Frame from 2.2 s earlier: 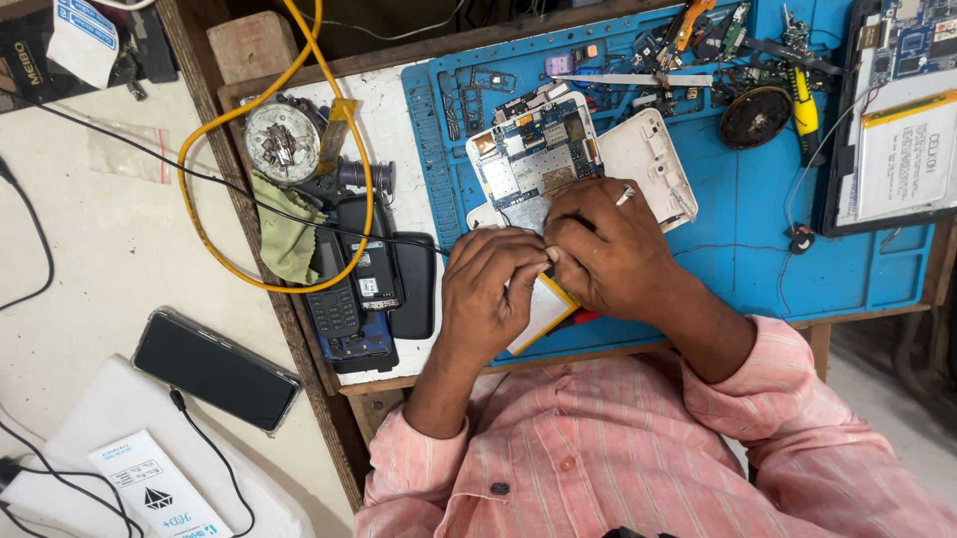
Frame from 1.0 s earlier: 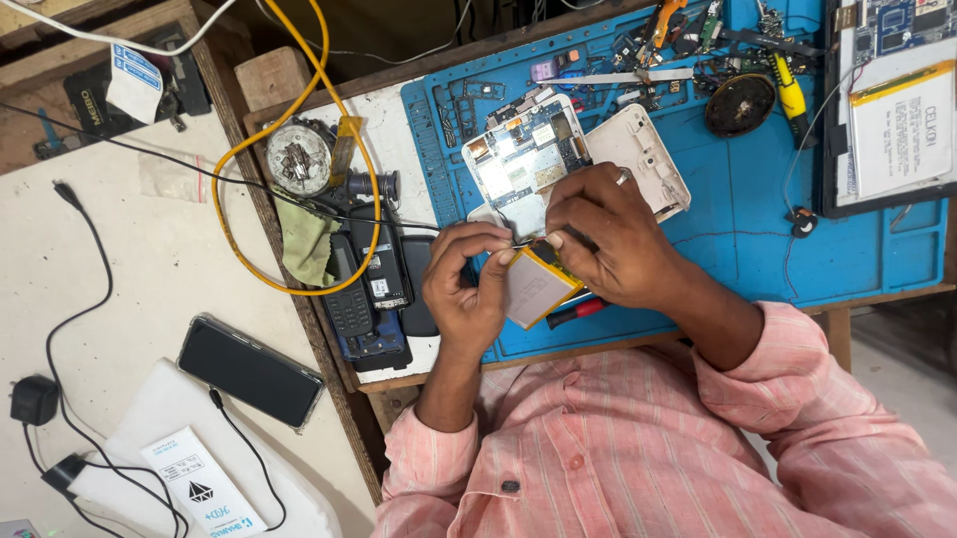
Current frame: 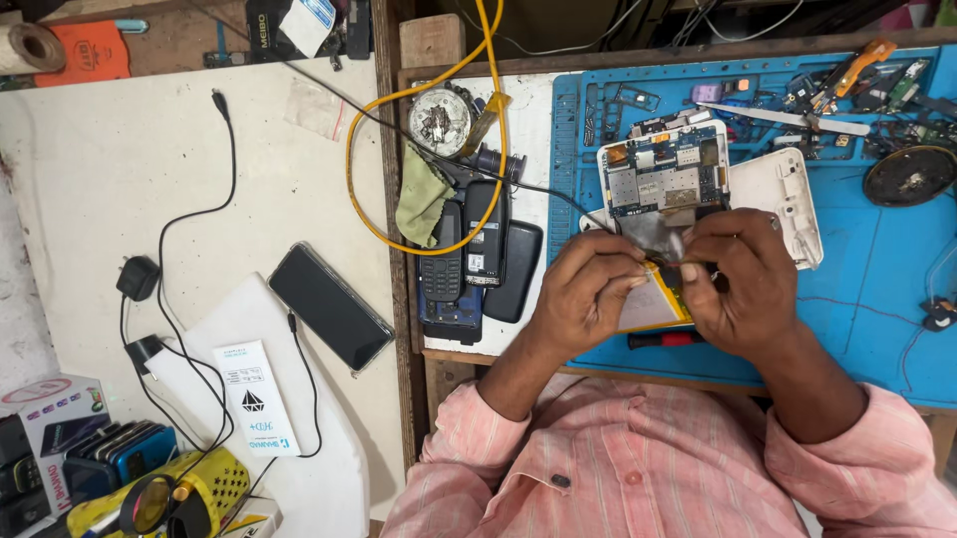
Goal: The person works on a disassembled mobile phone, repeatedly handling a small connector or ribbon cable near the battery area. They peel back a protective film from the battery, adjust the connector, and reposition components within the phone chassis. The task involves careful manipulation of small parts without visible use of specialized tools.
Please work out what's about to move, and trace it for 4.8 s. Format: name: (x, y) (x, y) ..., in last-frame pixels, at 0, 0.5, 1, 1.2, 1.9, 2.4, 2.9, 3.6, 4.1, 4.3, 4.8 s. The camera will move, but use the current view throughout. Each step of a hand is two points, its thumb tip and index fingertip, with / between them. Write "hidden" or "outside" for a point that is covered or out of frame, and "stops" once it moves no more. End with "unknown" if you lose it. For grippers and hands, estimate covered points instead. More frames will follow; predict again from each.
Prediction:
thin black cable with bare leads: (426, 151) (423, 149) (425, 123) (423, 124) (414, 125) (414, 126) (416, 124) stops
left hand: (635, 273)/(634, 268) (640, 273)/(638, 267) (645, 256)/(641, 251) (642, 254)/(639, 250) (641, 261)/(639, 259) (642, 265)/(642, 262) (646, 263)/(643, 258) (651, 267)/(644, 260) (644, 260)/(645, 252) stops

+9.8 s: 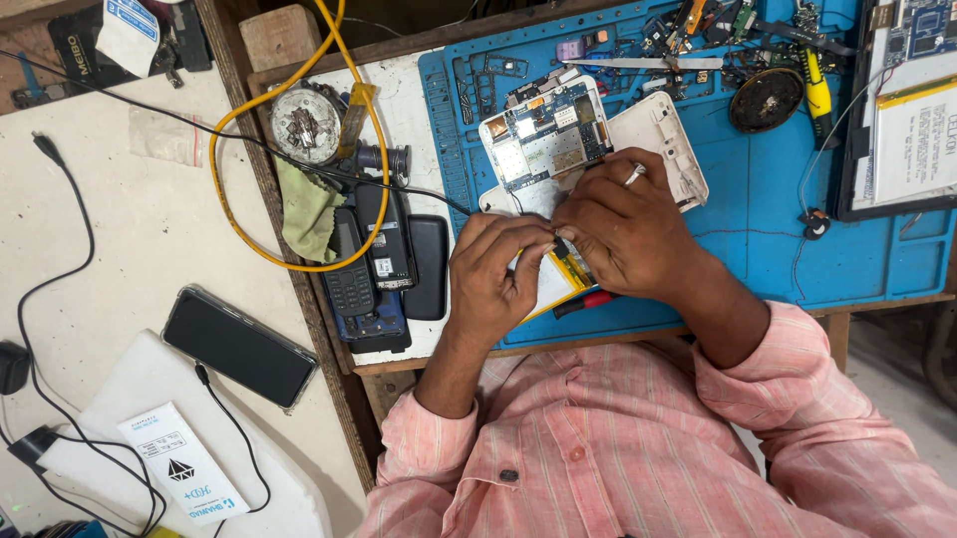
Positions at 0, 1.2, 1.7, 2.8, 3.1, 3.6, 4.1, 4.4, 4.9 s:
left hand: (545, 238)/(545, 235) (542, 239)/(543, 236) (539, 236)/(536, 231) (532, 228)/(521, 227) (524, 224)/(522, 218) stops

